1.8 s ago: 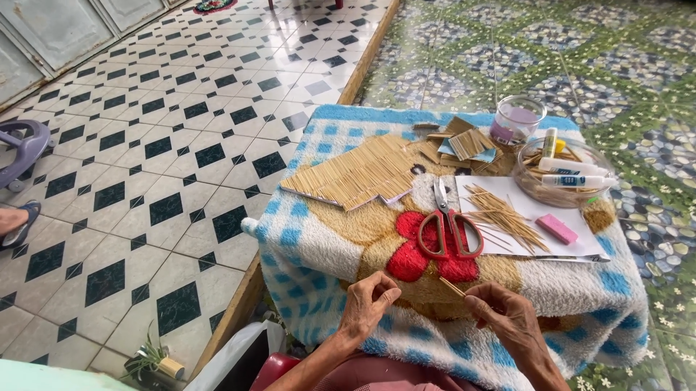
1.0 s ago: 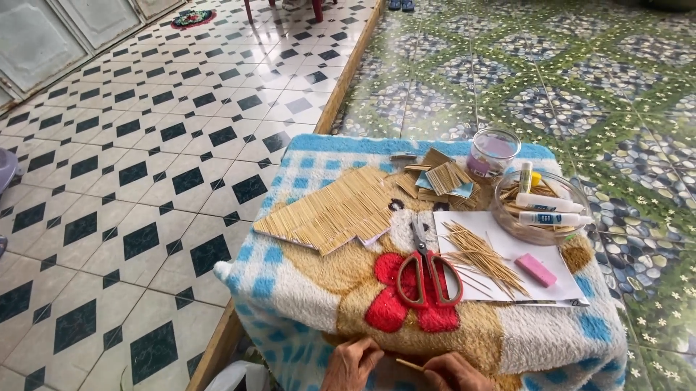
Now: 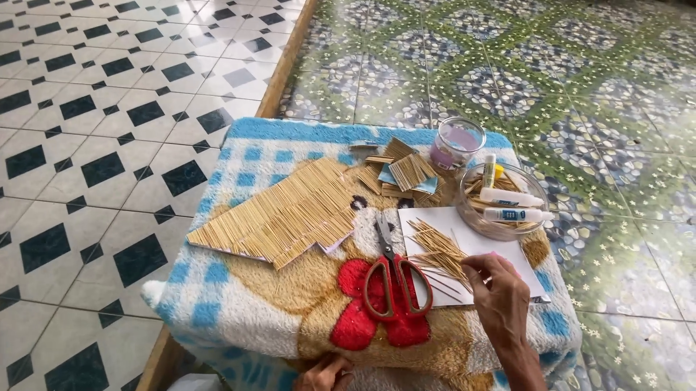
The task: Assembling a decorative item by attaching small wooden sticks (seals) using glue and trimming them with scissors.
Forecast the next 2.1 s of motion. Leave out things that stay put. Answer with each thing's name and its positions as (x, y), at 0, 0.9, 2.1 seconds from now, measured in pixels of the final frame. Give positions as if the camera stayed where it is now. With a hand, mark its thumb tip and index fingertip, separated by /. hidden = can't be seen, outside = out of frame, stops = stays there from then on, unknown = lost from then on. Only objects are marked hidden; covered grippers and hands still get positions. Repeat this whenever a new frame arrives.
right hand: (464, 271)/(464, 265) (332, 270)/(331, 253) (327, 236)/(324, 235)

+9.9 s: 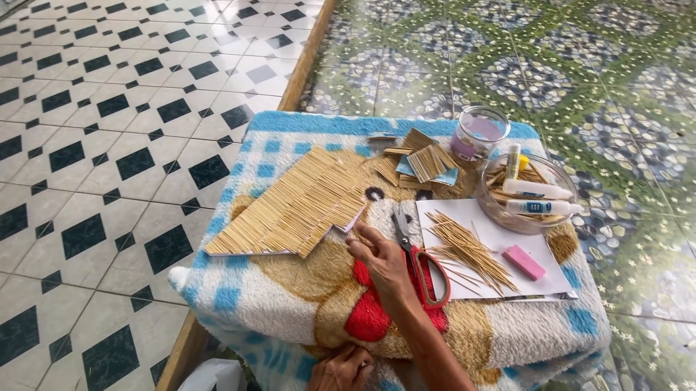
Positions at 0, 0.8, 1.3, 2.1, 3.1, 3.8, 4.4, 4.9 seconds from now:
red-handled scissors: (414, 261) (408, 258) (432, 260) (547, 257) (528, 251) stops
pink eraser block: (523, 262) (523, 262) (523, 262) (523, 262) (523, 262) (503, 260) stops
left hand: (371, 362)/(366, 363) (373, 366)/(367, 365) (387, 356)/(387, 358) (417, 180)/(420, 175) stops
right hand: (350, 244)/(356, 224) (402, 289)/(420, 263) (454, 299)/(454, 271) (578, 282)/(564, 260) (553, 281)/(552, 248) (494, 267)/(497, 254) (465, 265)/(467, 265) (449, 263)/(449, 257)

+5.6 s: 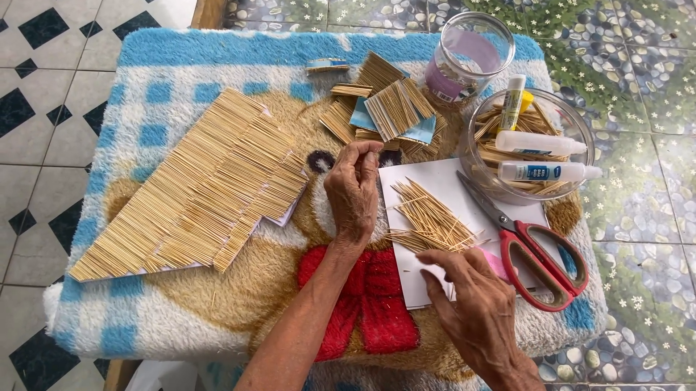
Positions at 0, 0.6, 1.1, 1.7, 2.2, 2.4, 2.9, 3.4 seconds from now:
left hand: (371, 150)/(379, 146) (369, 151)/(379, 147) (368, 147)/(380, 146) (373, 146)/(381, 143) (362, 146)/(377, 168) (357, 153)/(373, 147) (353, 146)/(364, 151) (345, 149)/(354, 136)
right hand: (427, 273)/(424, 258) (425, 261)/(417, 237) (503, 25)/outside (487, 21)/(487, 4) (497, 18)/(500, 9) (471, 71)/(474, 58) (390, 111)/(384, 100) (392, 92)/(385, 82)

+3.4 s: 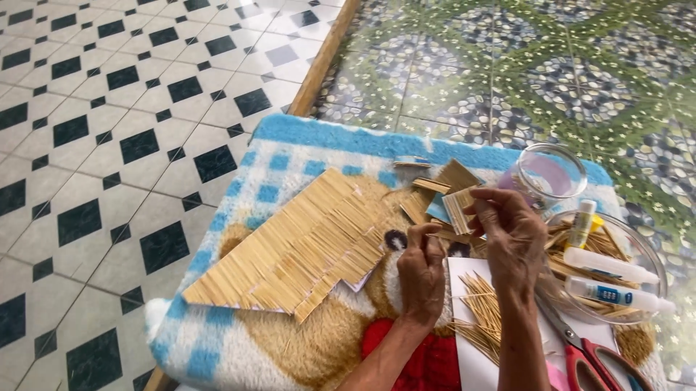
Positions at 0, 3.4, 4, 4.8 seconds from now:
left hand: (430, 239)/(438, 230) (438, 238)/(440, 231) (445, 235)/(448, 228) (468, 254)/(468, 252)
right hand: (479, 204)/(475, 196) (500, 204)/(493, 200) (489, 205)/(492, 200) (473, 209)/(471, 204)

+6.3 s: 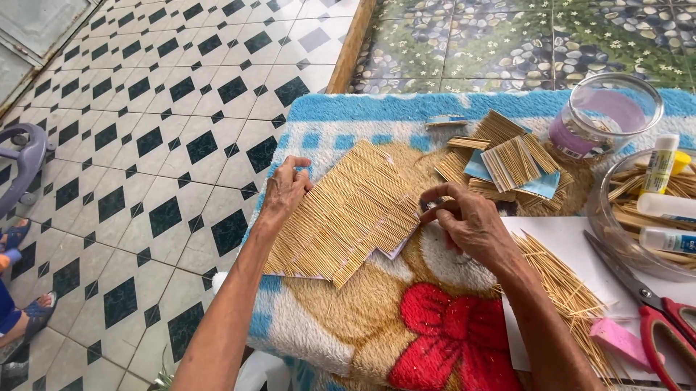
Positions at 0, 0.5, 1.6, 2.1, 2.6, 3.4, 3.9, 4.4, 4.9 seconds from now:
plain white glue bottle: (669, 207) (669, 207) (669, 207) (669, 207) outside (682, 221) stops
left hand: (303, 173)/(309, 165) (315, 173)/(318, 167) (498, 176)/(516, 154) (492, 177)/(512, 155) (493, 176)/(513, 159) stops
right hand: (445, 216)/(427, 203) (449, 232)/(428, 231) (527, 154)/(534, 147) outside outside (692, 163)/outside (691, 160)/(694, 150) (663, 164)/(681, 170) (670, 164)/(673, 154)

